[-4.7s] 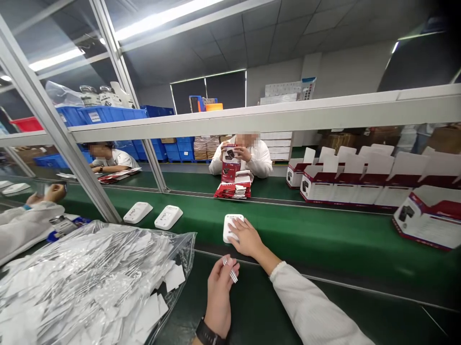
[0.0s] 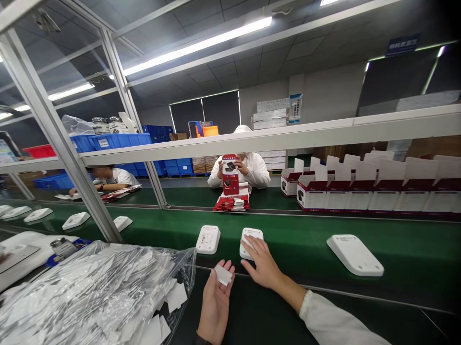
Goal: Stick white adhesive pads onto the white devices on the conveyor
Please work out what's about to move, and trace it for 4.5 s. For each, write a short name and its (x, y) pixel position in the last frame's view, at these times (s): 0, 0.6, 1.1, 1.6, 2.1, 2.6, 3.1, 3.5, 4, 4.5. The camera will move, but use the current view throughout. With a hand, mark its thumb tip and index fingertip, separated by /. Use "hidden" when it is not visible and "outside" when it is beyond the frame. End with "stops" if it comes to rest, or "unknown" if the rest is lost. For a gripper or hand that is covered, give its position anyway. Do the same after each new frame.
white square pad: (223, 275) (221, 278) (230, 240) (239, 243) hidden hidden hidden hidden hidden hidden
white square pad: hidden hidden (204, 276) (203, 273) (232, 277) (233, 272) (230, 274) (229, 276) stops
left hand: (213, 268)/(222, 261) (209, 266)/(214, 259) (198, 264)/(201, 257) (195, 263)/(203, 256) (225, 268)/(231, 264) (186, 296)/(190, 283) (182, 284)/(180, 273) (189, 284)/(179, 277) (183, 275)/(172, 264) (181, 277)/(178, 270)
right hand: (244, 263)/(240, 244) (227, 287)/(217, 276) (231, 242)/(226, 236) (237, 254)/(235, 239) (236, 284)/(226, 268) (237, 272)/(231, 268) (235, 274)/(229, 273) (234, 277)/(226, 277) (233, 280)/(228, 284) (233, 281)/(228, 285)

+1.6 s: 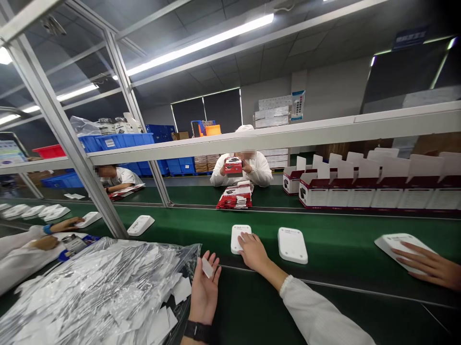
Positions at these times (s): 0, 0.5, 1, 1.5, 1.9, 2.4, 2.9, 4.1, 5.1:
white square pad: (207, 267) (235, 271) (236, 266) (234, 269) (232, 270) (231, 273) (230, 273) (233, 268) (235, 268)
left hand: (200, 258)/(207, 251) (229, 262)/(235, 259) (191, 289)/(195, 277) (187, 278)/(184, 268) (194, 278)/(184, 272) (188, 270)/(177, 259) (186, 271)/(183, 265) (181, 267)/(178, 270) (184, 277)/(180, 271)
right hand: (240, 250)/(238, 236) (239, 278)/(230, 262) (240, 266)/(234, 263) (239, 268)/(233, 268) (237, 272)/(230, 271) (237, 274)/(231, 278) (236, 275)/(232, 279) (240, 271)/(234, 272) (240, 271)/(235, 271)

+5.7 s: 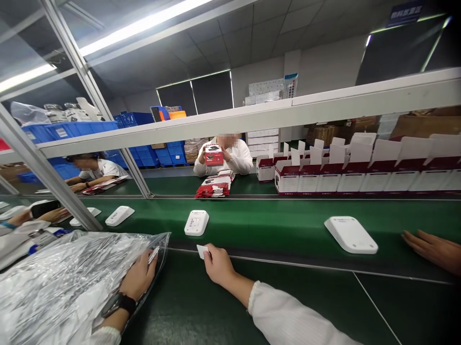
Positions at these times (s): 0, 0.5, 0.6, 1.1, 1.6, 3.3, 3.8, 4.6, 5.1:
white square pad: (203, 251) (204, 252) (204, 251) (224, 222) (230, 225) hidden hidden hidden hidden
white square pad: hidden (177, 249) (183, 250) (194, 258) (193, 260) (211, 258) (217, 247) (210, 218) (192, 218)
white square pad: hidden (177, 251) (183, 252) (194, 260) (193, 261) (195, 270) (190, 264) (191, 254) (192, 259)
left hand: (155, 257)/(154, 253) (176, 251)/(178, 246) (184, 252)/(186, 245) (194, 261)/(200, 255) (194, 261)/(201, 254) (201, 268)/(204, 264) (195, 262)/(198, 259) (189, 260)/(198, 257) (190, 269)/(200, 264)
right hand: (206, 252)/(203, 254) (206, 251)/(204, 256) (207, 248)/(205, 254) (227, 222)/(226, 217) (232, 226)/(228, 222) (218, 255)/(216, 256) (221, 246)/(220, 239) (212, 220)/(209, 219) (195, 220)/(192, 219)

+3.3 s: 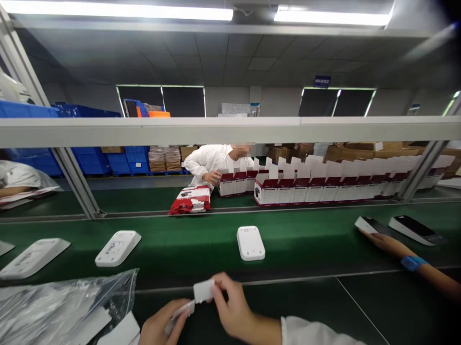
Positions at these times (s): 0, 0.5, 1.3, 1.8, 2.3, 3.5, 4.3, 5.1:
white square pad: (204, 290) (209, 273) (194, 236) (169, 239) (173, 245) hidden hidden hidden
white square pad: (181, 312) (174, 307) (177, 290) (179, 298) (179, 297) (181, 296) (183, 273) (167, 246)
white square pad: hidden hidden hidden hidden hidden hidden (166, 321) (166, 308)
left hand: (190, 308)/(192, 300) (183, 301)/(186, 296) (175, 300)/(185, 293) (178, 315)/(191, 304) (176, 317)/(190, 305) (175, 302)/(180, 283) (173, 306)/(168, 295) (163, 312)/(170, 296)
right hand: (214, 284)/(210, 286) (215, 272)/(210, 261) (197, 238)/(192, 237) (173, 241)/(169, 240) (172, 247)/(169, 242) (190, 291)/(179, 291) (189, 275)/(182, 274) (165, 252)/(161, 246)

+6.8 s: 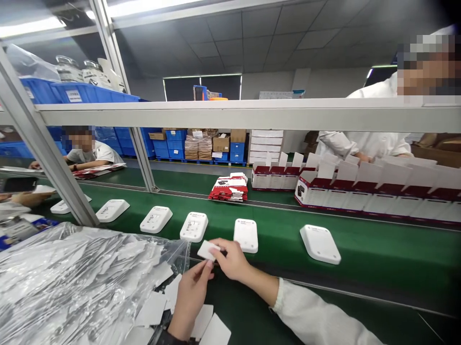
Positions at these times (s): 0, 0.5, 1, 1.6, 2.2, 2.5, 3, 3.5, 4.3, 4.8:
white square pad: (209, 250) (204, 227) (214, 232) hidden hidden hidden hidden hidden hidden hidden
white square pad: hidden hidden (186, 298) (196, 292) (206, 260) (211, 222) (218, 228) (224, 230) (241, 235) hidden
white square pad: hidden hidden hidden hidden hidden (183, 293) (182, 289) (184, 284) (196, 269) (213, 260)
left hand: (212, 261)/(212, 260) (184, 282)/(185, 275) (186, 301)/(189, 280) (199, 287)/(200, 278) (204, 261)/(201, 262) (190, 267)/(184, 265) (186, 297)/(188, 280) (188, 288)/(191, 275) (196, 264)/(199, 262) (205, 264)/(207, 259)
right hand: (211, 247)/(205, 245) (201, 234)/(199, 226) (213, 248)/(211, 229) (224, 288)/(216, 272) (214, 257)/(206, 246) (216, 221)/(212, 214) (220, 225)/(218, 225) (222, 237)/(224, 229) (239, 249)/(239, 232) (227, 276)/(224, 254)

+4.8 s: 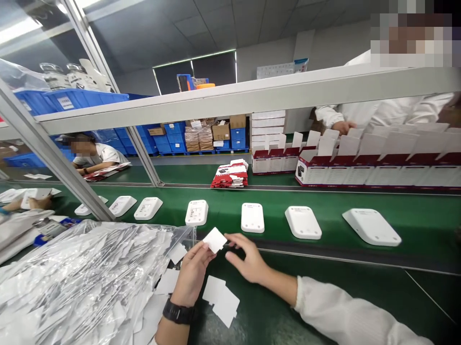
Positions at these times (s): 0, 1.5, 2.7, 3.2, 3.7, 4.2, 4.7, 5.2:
white square pad: (215, 290) (208, 246) (218, 214) (205, 211) (210, 214) hidden hidden hidden
white square pad: (226, 306) (226, 306) (209, 261) (234, 272) (222, 253) (200, 240) (207, 222) (202, 212)
left hand: (209, 245)/(211, 241) (207, 243)/(204, 244) (211, 262)/(213, 260) (232, 274)/(239, 271) (222, 256)/(226, 249) (198, 241)/(197, 234) (191, 241)/(196, 241) (194, 253)/(192, 246)
right hand: (228, 253)/(225, 235) (223, 233)/(218, 222) (224, 217)/(218, 213) (207, 215)/(201, 212) (204, 225)/(204, 212) (216, 228)/(211, 214) (214, 225)/(207, 220) (204, 215)/(199, 210)

